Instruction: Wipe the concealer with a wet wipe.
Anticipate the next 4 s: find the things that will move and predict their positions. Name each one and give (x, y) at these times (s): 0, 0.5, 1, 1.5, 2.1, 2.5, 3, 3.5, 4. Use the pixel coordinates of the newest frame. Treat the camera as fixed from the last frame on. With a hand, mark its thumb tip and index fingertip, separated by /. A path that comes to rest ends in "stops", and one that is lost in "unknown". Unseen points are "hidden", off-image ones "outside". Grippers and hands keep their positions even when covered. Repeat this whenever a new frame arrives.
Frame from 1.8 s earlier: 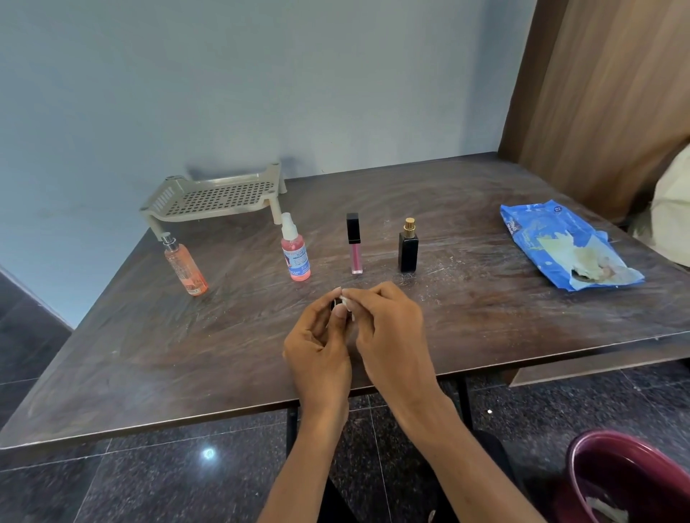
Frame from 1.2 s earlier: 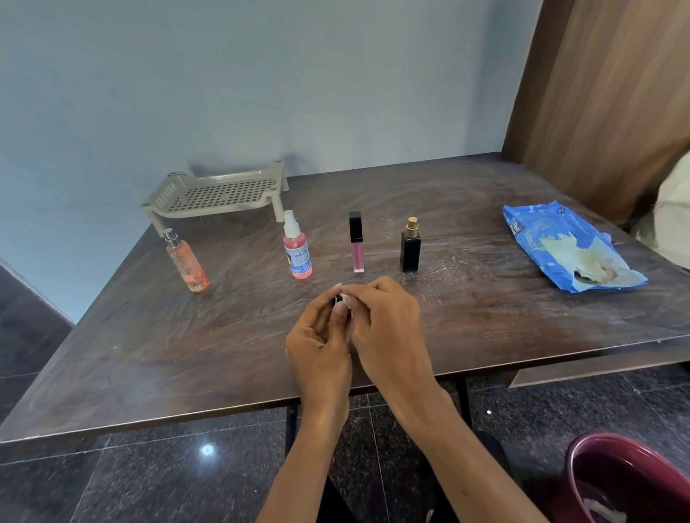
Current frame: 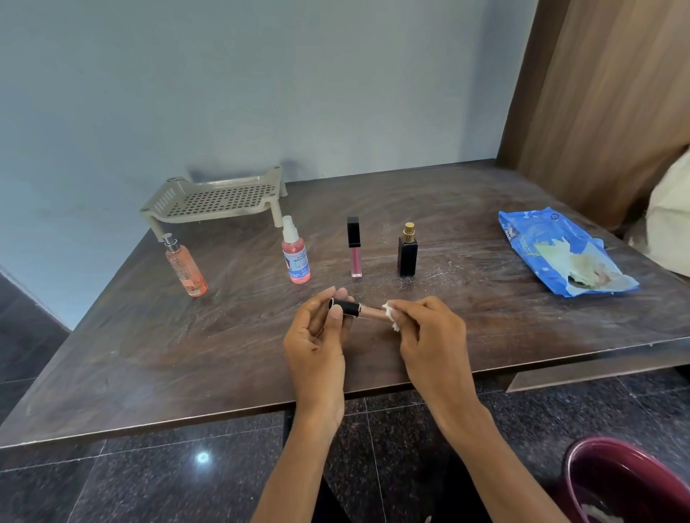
concealer tube with black cap: (364, 311) (364, 313) (341, 307) (349, 312) (362, 313) (356, 312) (364, 312) (344, 314) (344, 312)
crumpled white wet wipe: (390, 315) (391, 315) (344, 302) (352, 305) (373, 310) (365, 308) (388, 313) (345, 305) (344, 304)
right hand: (396, 308)/(387, 299) (396, 310)/(391, 298) (352, 300)/(343, 291) (360, 299)/(350, 294) (378, 304)/(370, 296) (372, 305)/(365, 294) (393, 308)/(387, 296) (353, 303)/(345, 292) (353, 300)/(343, 296)

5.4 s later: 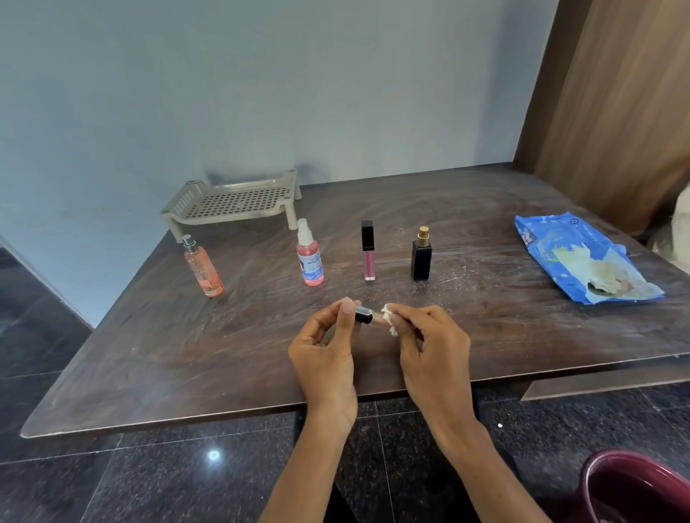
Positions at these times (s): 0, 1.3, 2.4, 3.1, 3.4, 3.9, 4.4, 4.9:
concealer tube with black cap: (373, 317) (372, 316) (348, 311) (360, 299) (352, 299) (343, 304) stops
crumpled white wet wipe: (388, 318) (399, 321) (351, 306) (405, 312) (399, 314) (389, 323) (390, 321) (391, 315)
left hand: (352, 305)/(350, 302) (342, 311)/(344, 296) (338, 310)/(340, 298) (322, 291)/(325, 277) (360, 294)/(319, 275) (346, 301)/(313, 283) (345, 301)/(311, 283) (353, 299)/(317, 276)
right hand: (396, 315)/(390, 301) (402, 313)/(393, 304) (357, 299)/(346, 295) (408, 306)/(402, 300) (402, 310)/(397, 304) (394, 316)/(388, 311) (397, 315)/(390, 310) (397, 305)/(389, 304)

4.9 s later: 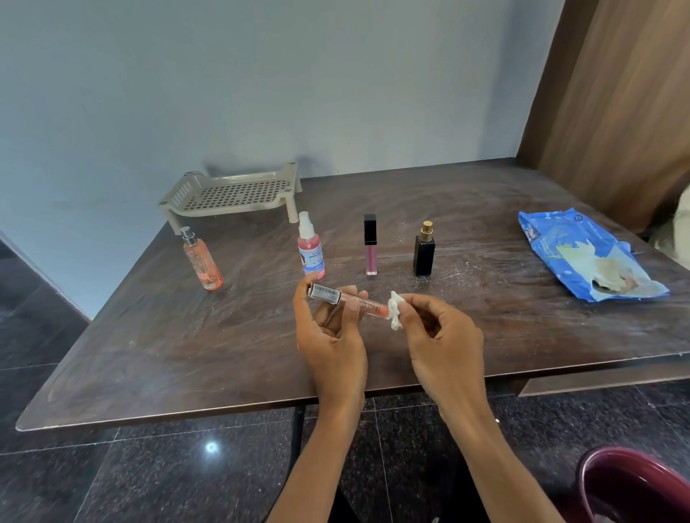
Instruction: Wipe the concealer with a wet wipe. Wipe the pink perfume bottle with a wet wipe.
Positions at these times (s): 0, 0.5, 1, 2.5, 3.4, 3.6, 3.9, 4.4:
concealer tube with black cap: (348, 301) (342, 294) (349, 296) (256, 246) stops
crumpled white wet wipe: (395, 311) (357, 297) (371, 307) (385, 308) stops
left hand: (356, 294)/(319, 270) (353, 293)/(333, 268) (354, 294)/(353, 269) (260, 238)/(253, 229) (262, 251)/(248, 239) (245, 253)/(239, 250) (180, 218)/(163, 197) (193, 230)/(189, 227)
right hand: (401, 301)/(392, 300) (364, 289)/(354, 277) (380, 299)/(367, 295) (389, 303)/(382, 290) stops

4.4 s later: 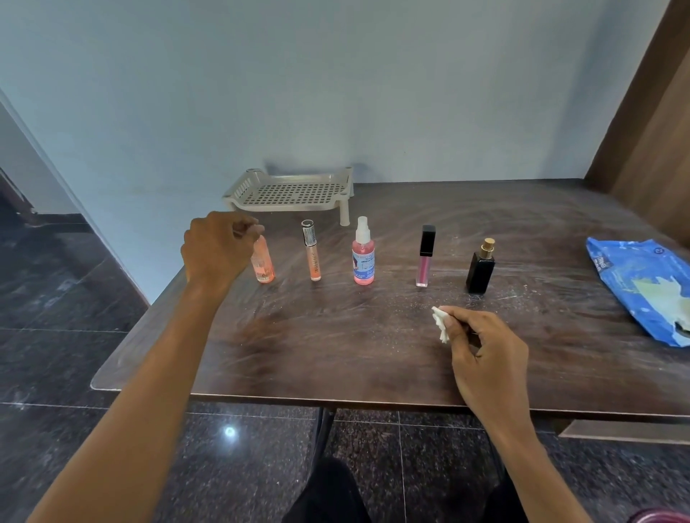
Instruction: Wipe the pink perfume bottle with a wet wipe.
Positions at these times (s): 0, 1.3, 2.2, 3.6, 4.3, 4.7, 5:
crumpled white wet wipe: (440, 322) (463, 340) (414, 333) (478, 322) (466, 325) (465, 326) (438, 316)
pink perfume bottle with silver top: (261, 254) (434, 336) (413, 344) (456, 324) (441, 322) (438, 321) (429, 320)
left hand: (257, 224)/(253, 221) (408, 331)/(408, 323) (403, 333)/(405, 331) (443, 313)/(438, 299) (423, 307)/(427, 301) (419, 308)/(424, 303) (427, 312)/(432, 310)
right hand: (448, 320)/(443, 304) (472, 334)/(463, 319) (424, 334)/(417, 321) (490, 317)/(481, 303) (474, 318)/(466, 306) (472, 323)/(467, 306) (448, 312)/(442, 297)

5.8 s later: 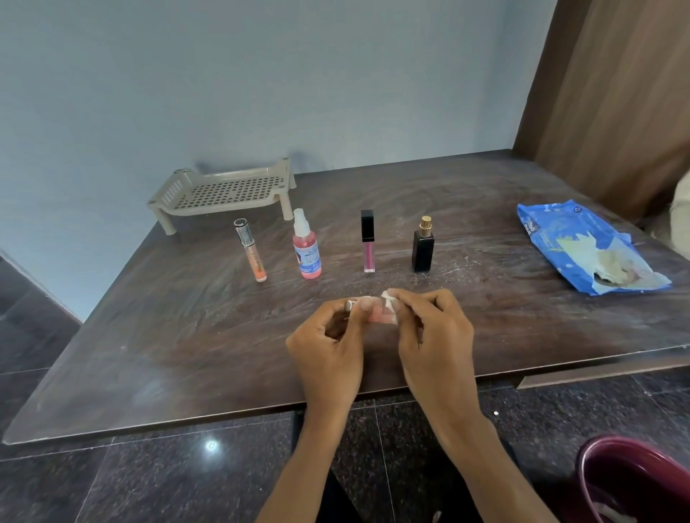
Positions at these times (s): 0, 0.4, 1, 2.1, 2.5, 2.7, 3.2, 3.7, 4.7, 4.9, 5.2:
crumpled white wet wipe: (389, 302) (382, 299) (411, 302) (381, 302) (380, 300) (378, 300) (373, 301) (416, 298) (409, 298) (393, 296) (386, 298)
pink perfume bottle with silver top: (376, 310) (374, 310) (389, 307) (371, 309) (372, 307) (369, 307) (366, 309) (392, 305) (384, 304) (378, 304) (374, 305)
left hand: (366, 297)/(370, 300) (365, 296)/(366, 303) (373, 297)/(375, 289) (366, 295)/(373, 296) (369, 294)/(376, 299) (366, 292)/(376, 301) (363, 292)/(375, 306) (377, 296)/(377, 288) (367, 297)/(370, 289) (365, 294)/(369, 291) (359, 291)/(366, 296)
right hand: (398, 301)/(393, 284) (392, 296)/(385, 281) (419, 294)/(414, 280) (390, 296)/(382, 282) (391, 297)/(384, 281) (387, 297)/(381, 281) (382, 294)/(373, 284) (424, 290)/(416, 278) (416, 290)/(409, 278) (400, 286)/(391, 281) (397, 292)/(388, 280)

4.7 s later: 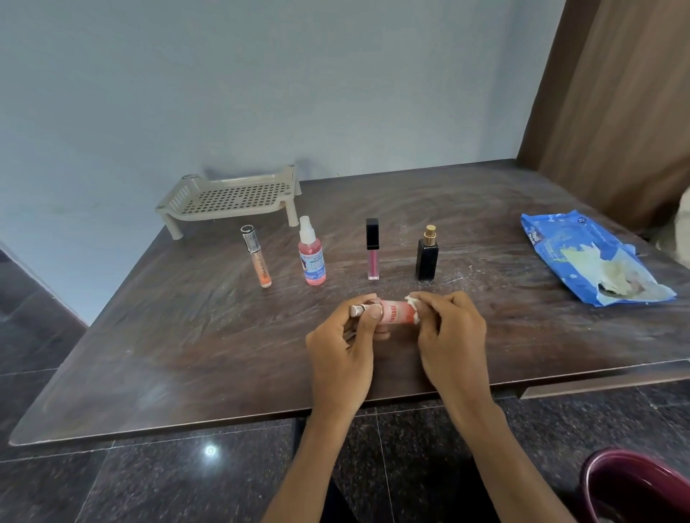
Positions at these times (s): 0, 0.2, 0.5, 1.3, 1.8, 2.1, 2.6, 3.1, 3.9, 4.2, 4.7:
crumpled white wet wipe: (413, 306) (397, 304) (390, 306) (399, 305) (410, 302) (375, 301) (397, 301) (416, 307) (414, 308) (415, 306) (392, 303)
pink perfume bottle with silver top: (388, 312) (382, 312) (378, 312) (383, 312) (391, 312) (372, 313) (383, 313) (389, 315) (391, 313) (395, 310) (379, 313)
left hand: (372, 304)/(375, 297) (370, 301)/(374, 299) (364, 299)/(371, 304) (370, 300)/(372, 304) (380, 309)/(381, 303) (376, 303)/(380, 305) (379, 302)/(380, 310) (372, 298)/(378, 312) (378, 298)/(381, 298) (383, 301)/(391, 294) (374, 300)/(384, 305)
right hand: (421, 298)/(413, 287) (405, 294)/(395, 289) (401, 300)/(392, 288) (409, 299)/(401, 285) (415, 295)/(408, 287) (385, 298)/(376, 288) (407, 296)/(397, 285) (425, 301)/(418, 287) (424, 298)/(415, 286) (425, 298)/(415, 287) (403, 301)/(395, 287)

